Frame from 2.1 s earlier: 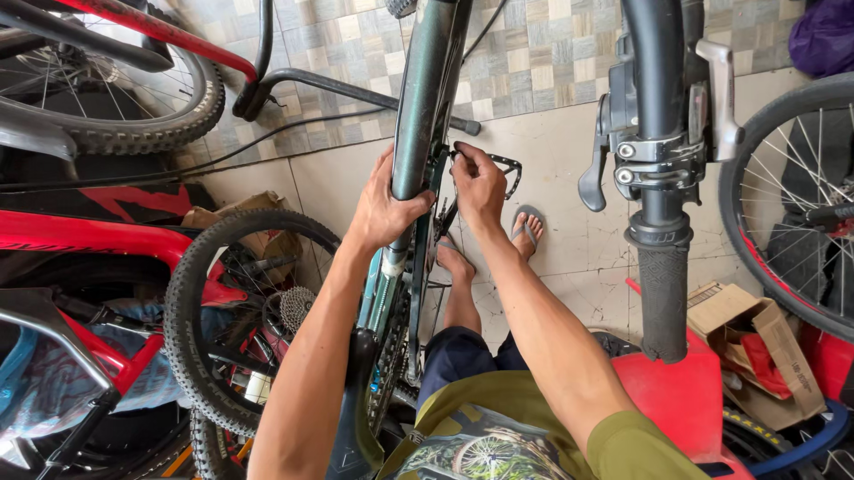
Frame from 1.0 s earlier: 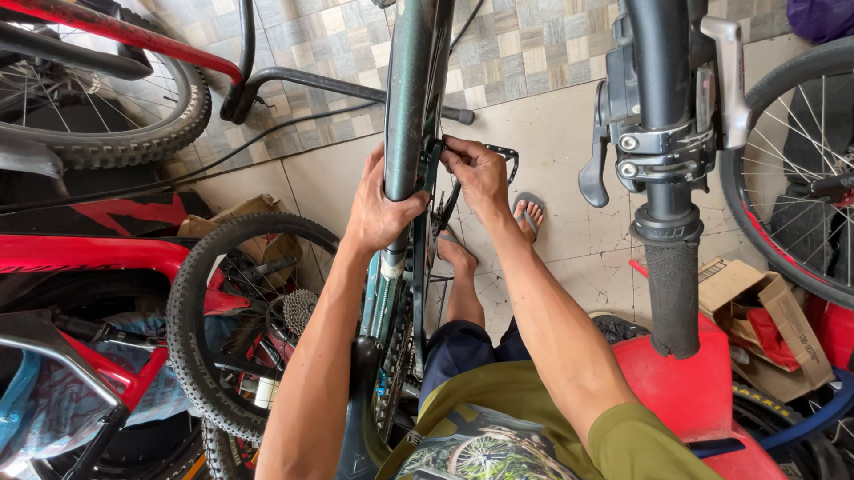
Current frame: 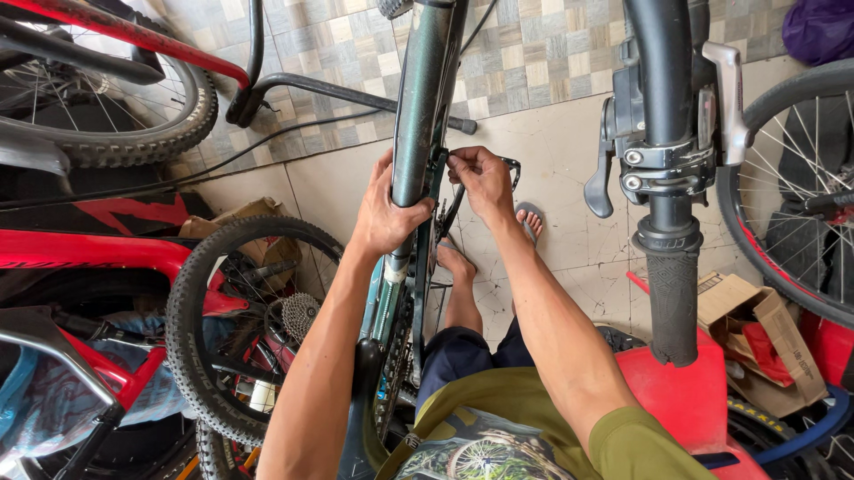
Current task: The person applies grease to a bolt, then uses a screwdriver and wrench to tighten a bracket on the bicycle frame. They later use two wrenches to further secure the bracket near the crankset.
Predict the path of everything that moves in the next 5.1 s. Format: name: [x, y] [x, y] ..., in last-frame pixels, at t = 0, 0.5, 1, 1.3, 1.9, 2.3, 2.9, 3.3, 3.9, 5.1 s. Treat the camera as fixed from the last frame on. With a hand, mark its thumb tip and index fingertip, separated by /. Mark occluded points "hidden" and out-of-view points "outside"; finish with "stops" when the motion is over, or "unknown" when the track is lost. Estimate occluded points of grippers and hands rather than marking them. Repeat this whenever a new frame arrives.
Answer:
left hand: [428, 205]/[417, 172] [431, 204]/[420, 167] [426, 207]/[416, 170] [425, 205]/[416, 167] [425, 202]/[410, 164] [404, 172]/[405, 166] stops
right hand: [452, 159]/[451, 158] [457, 146]/[452, 168] [452, 160]/[453, 172] [453, 158]/[450, 172] [456, 154]/[450, 175] [451, 159]/[452, 182] [451, 173]/[454, 169] stops

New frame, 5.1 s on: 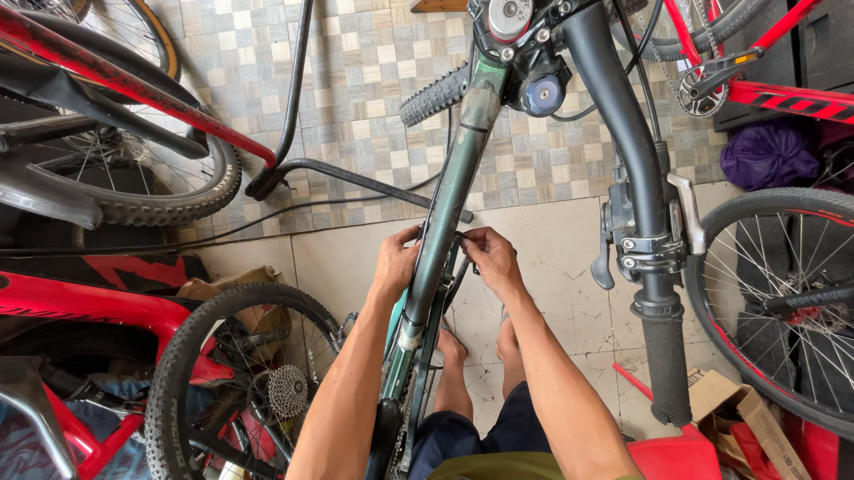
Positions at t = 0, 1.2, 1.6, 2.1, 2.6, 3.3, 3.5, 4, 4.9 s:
left hand: [428, 239]/[425, 228] [425, 239]/[422, 227] [424, 236]/[421, 225] [423, 235]/[421, 224] [423, 236]/[421, 226] [423, 235]/[420, 224] [421, 235]/[419, 226] [421, 239]/[420, 231] [638, 380]/[621, 376]
right hand: [464, 240]/[464, 239] [463, 243]/[464, 237] [470, 261]/[472, 252] [453, 284]/[455, 275] [453, 279]/[453, 278] [451, 269]/[457, 285] [452, 270]/[446, 287] [451, 279]/[455, 292] [704, 324]/[679, 317]

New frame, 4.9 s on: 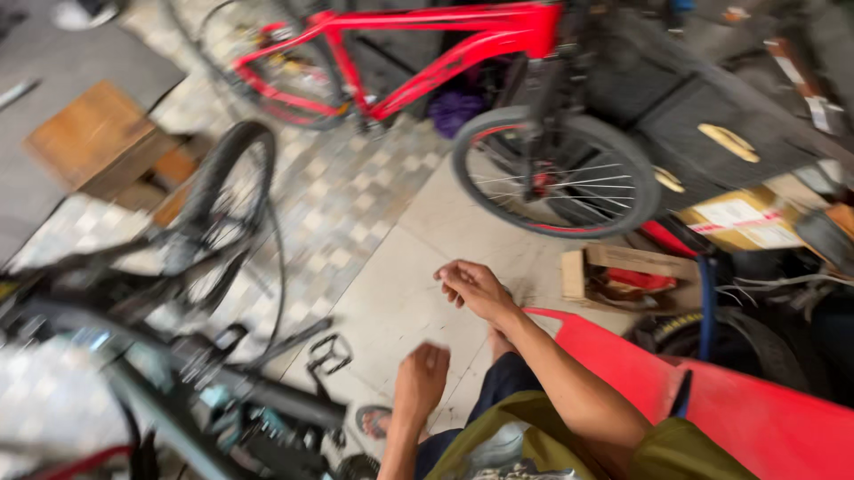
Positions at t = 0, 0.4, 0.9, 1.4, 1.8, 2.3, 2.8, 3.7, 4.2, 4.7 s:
large adjustable wrench with brown handle: [801, 83] [801, 83] [801, 83] [801, 83] [801, 83] outside outside outside outside outside
small adjustable wrench with black handle: hidden [671, 71] [671, 71] [671, 71] [671, 71] [671, 71] [671, 71] [671, 71] [674, 33] [661, 32]
left hand: [447, 345]/[443, 352] [618, 206]/[600, 214] [719, 133]/[700, 140] [701, 126]/[689, 132] [719, 112]/[715, 129] [688, 104]/[678, 113] [674, 100]/[668, 103] [770, 113]/[762, 99] [712, 61]/[688, 39] [691, 40]/[650, 41]
right hand: [447, 275]/[440, 282] [653, 179]/[648, 178] [724, 119]/[738, 112] [723, 119]/[731, 118] [730, 126]/[736, 117] [818, 136]/[800, 131] [838, 116]/[842, 114] [753, 129]/[755, 121] [791, 109]/[776, 107] [772, 111]/[771, 113]

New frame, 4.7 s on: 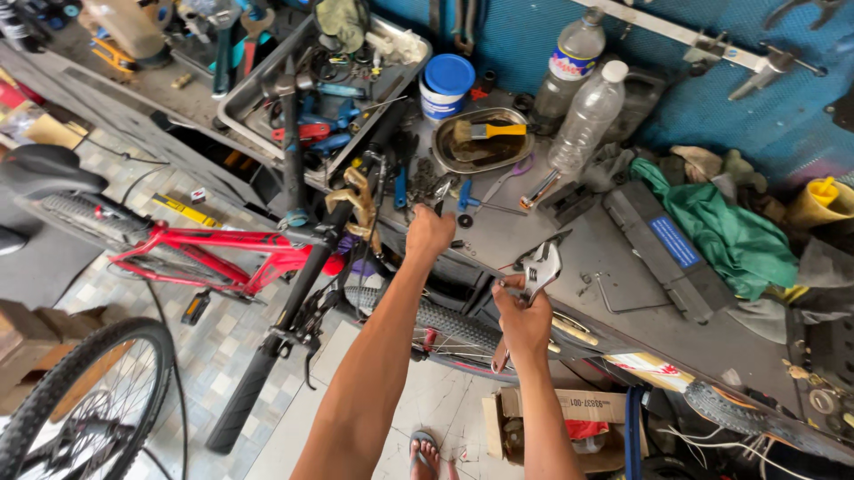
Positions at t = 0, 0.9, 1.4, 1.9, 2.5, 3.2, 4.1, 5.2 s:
large adjustable wrench with brown handle: [527, 293] outside outside outside outside outside stops
small adjustable wrench with black handle: [438, 200] outside outside outside outside outside outside outside
left hand: [449, 212]/[422, 214] outside outside outside outside outside outside outside
right hand: [497, 287]/[503, 285] outside outside outside outside outside outside outside

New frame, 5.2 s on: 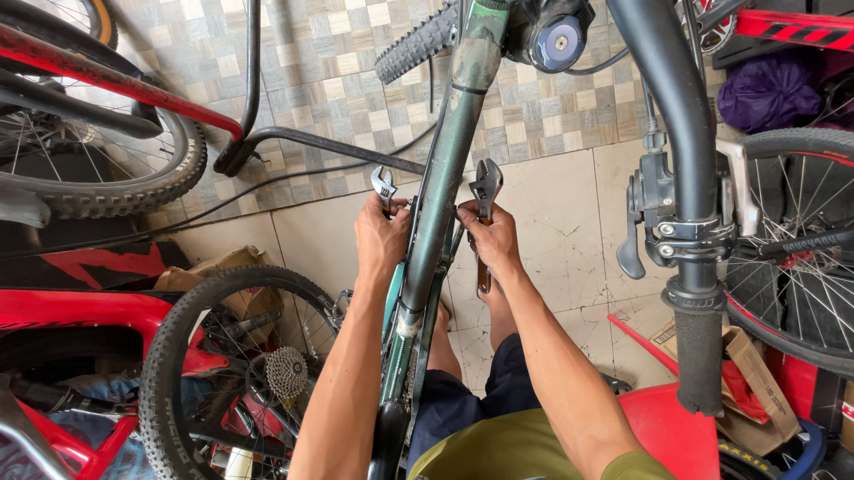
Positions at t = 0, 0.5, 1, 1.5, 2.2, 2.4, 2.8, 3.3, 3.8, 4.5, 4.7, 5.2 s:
large adjustable wrench with brown handle: [484, 219] [482, 220] [478, 220] [486, 218] [498, 232] [518, 239] [513, 237] [509, 232] [504, 236] stops
small adjustable wrench with black handle: [386, 199] [385, 199] [387, 198] [387, 194] [381, 194] [376, 190] [398, 197] [400, 200] [403, 200] [406, 198] [396, 200] [403, 196]
left hand: [400, 208]/[395, 213] [399, 209]/[395, 208] [400, 209]/[399, 206] [402, 206]/[397, 202] [401, 189]/[376, 192] [385, 186]/[382, 184] [405, 193]/[402, 186] [406, 210]/[395, 185] [411, 201]/[403, 188] stops
right hand: [460, 211]/[460, 212] [460, 218]/[458, 216] [462, 207]/[457, 222] [463, 216]/[461, 214] [486, 208]/[477, 227] [508, 218]/[504, 228] [505, 216]/[495, 225] [504, 210]/[498, 232] [488, 215]/[486, 232] stops

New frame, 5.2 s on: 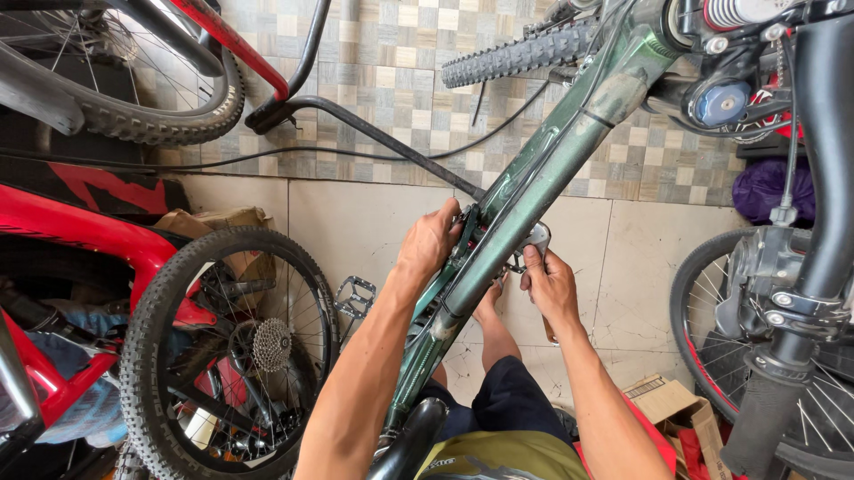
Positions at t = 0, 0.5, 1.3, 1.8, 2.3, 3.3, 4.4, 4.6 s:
large adjustable wrench with brown handle: [540, 269] [536, 268] [523, 268] [508, 265] [540, 338] [363, 284] [425, 233] [427, 237]
small adjustable wrench with black handle: [455, 220] [453, 222] [442, 226] [440, 230] [393, 244] [400, 271] [565, 261] [554, 261]
left hand: [459, 226]/[452, 215] [461, 227]/[453, 216] [447, 231]/[443, 219] [443, 233]/[440, 221] [397, 245]/[382, 224] [402, 278]/[418, 280] [444, 230]/[433, 227] [444, 233]/[432, 229]
right hand: [529, 247]/[523, 267] [526, 255]/[523, 258] [513, 253]/[505, 263] [505, 254]/[495, 255] [536, 326]/[513, 290] [423, 280]/[430, 242] [561, 250]/[538, 248] [547, 249]/[526, 246]

